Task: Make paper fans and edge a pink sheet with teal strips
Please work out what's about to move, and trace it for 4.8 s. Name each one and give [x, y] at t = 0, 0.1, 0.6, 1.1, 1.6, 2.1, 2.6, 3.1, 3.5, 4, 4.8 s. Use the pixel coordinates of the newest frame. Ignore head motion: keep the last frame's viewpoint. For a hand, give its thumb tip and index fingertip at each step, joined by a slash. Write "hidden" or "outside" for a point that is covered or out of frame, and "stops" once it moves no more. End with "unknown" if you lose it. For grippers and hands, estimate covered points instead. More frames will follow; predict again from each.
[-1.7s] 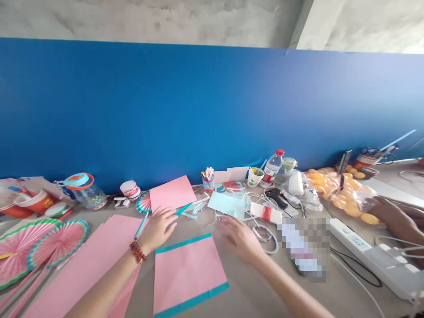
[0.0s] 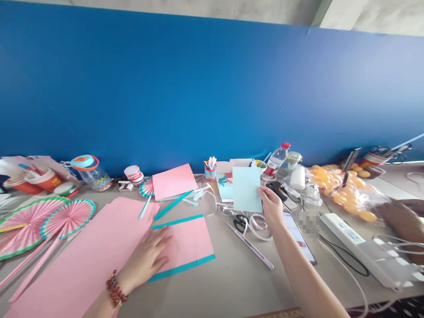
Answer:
light blue paper sheet: [247, 189] [241, 192] [223, 218] [196, 263] [195, 260] [217, 229] [230, 199] [227, 198] [225, 197] [232, 201] [232, 201]
pink sheet with teal edges: [184, 246] [183, 247] [182, 237] stops
loose teal paper strip: [173, 205] [173, 205] [173, 205] [173, 205] [173, 205] [173, 205] [173, 205] [173, 205] [173, 199] [167, 218] [167, 218]
pale blue-white paper strip: [144, 208] [144, 208] [144, 208] [144, 208] [144, 208] [144, 208] [144, 208] [149, 198] [152, 192] [156, 184] [147, 197]
left hand: [167, 257]/[175, 239] [166, 254]/[175, 236] [174, 244]/[180, 224] [178, 253]/[179, 259] [163, 271]/[173, 270] [163, 244]/[169, 238] [171, 199]/[170, 203] [170, 198]/[170, 200] [170, 197]/[171, 199] [161, 188]/[160, 190] [140, 202]/[141, 210]
right hand: [257, 189]/[255, 188] [252, 191]/[250, 190] [232, 216]/[230, 215] [216, 257]/[213, 259] [228, 270]/[214, 268] [244, 224]/[233, 218] [245, 210]/[240, 203] [233, 208]/[231, 204] [221, 207]/[219, 207] [192, 203]/[189, 203] [168, 197]/[167, 199]

